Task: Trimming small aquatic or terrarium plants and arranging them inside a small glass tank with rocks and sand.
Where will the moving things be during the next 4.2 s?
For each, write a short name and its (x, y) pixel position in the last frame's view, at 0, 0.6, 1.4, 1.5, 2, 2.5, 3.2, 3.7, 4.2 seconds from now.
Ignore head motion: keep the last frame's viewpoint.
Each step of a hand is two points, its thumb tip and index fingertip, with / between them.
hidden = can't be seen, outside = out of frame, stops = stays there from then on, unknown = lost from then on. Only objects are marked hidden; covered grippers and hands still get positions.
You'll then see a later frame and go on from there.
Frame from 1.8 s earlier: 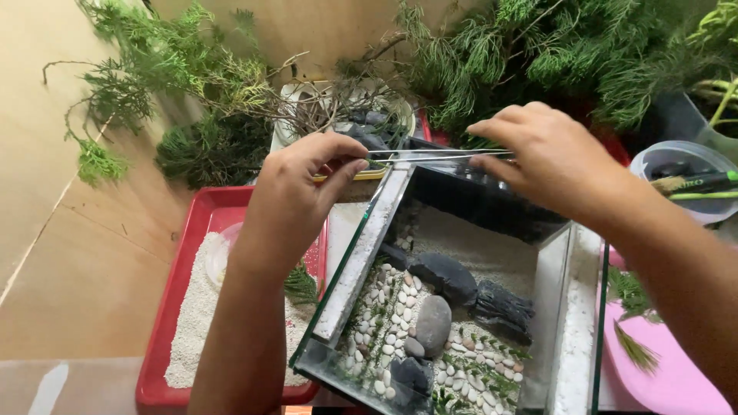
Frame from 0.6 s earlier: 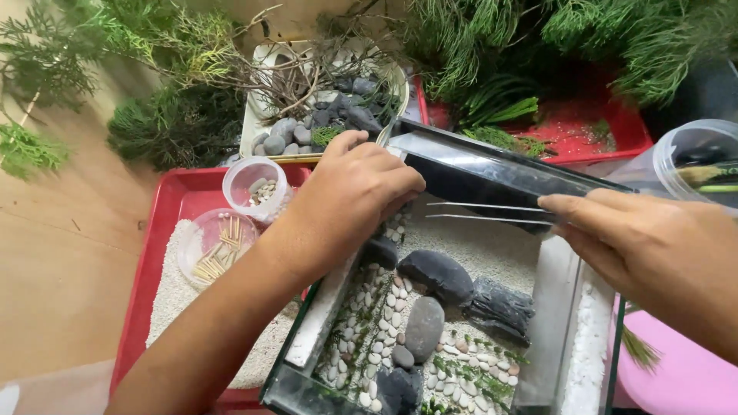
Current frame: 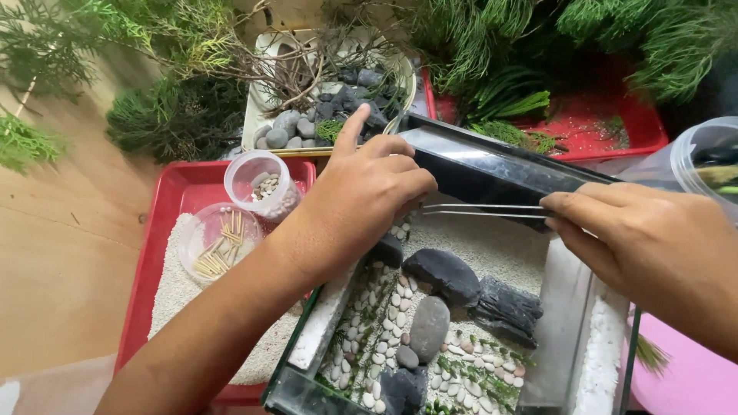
long metal tweezers: (535, 212) (531, 208) (526, 213) (522, 210) (559, 206) (543, 210) (542, 206) (525, 217) (557, 239)
small green plant sprig: hidden hidden hidden hidden (450, 171) (434, 165) (431, 165) hidden hidden
left hand: (417, 188)/(425, 194) (419, 195)/(421, 198) (426, 177)/(438, 164) (431, 179)/(438, 161) (428, 209)/(427, 178) (422, 189)/(410, 182) (413, 178)/(405, 181) (417, 179)/(439, 177) (447, 236)/(453, 236)
right hand: (555, 222)/(551, 214) (545, 220)/(541, 210) (565, 233)/(569, 237) (575, 237)/(568, 239) (586, 226)/(580, 209) (567, 229)/(557, 222) (560, 222)/(551, 213) (565, 248)/(565, 248) (542, 249)/(518, 244)

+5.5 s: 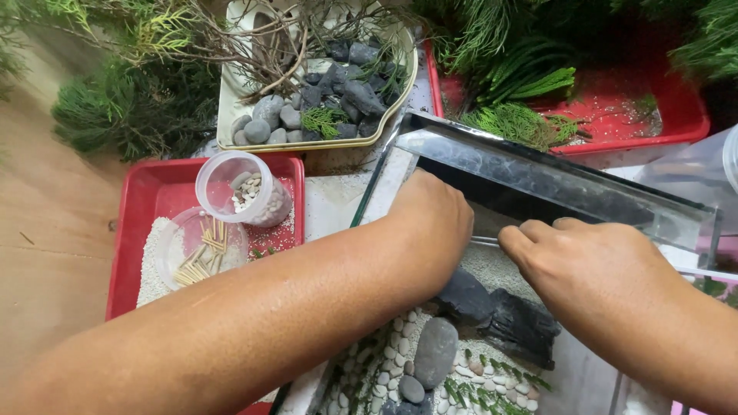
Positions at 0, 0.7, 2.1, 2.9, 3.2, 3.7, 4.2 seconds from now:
left hand: (445, 254)/(452, 221) (447, 248)/(449, 227) (444, 242)/(447, 225) (445, 242)/(450, 219) (444, 237)/(446, 219) (448, 241)/(452, 220) (451, 243)/(456, 220)

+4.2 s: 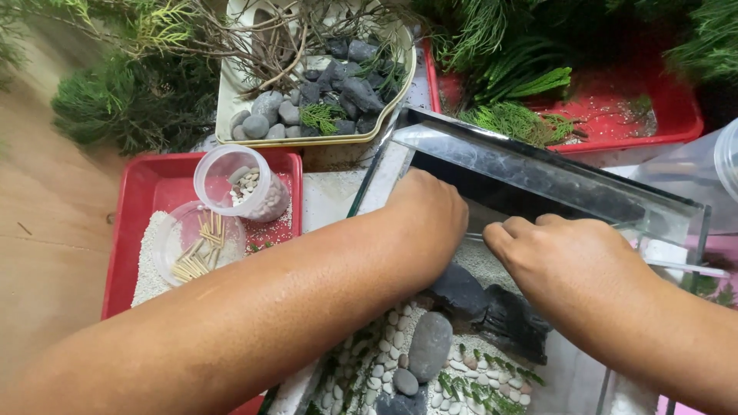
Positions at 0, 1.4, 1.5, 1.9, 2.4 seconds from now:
left hand: (446, 238)/(450, 215) (446, 241)/(449, 218) (443, 251)/(450, 217) stops

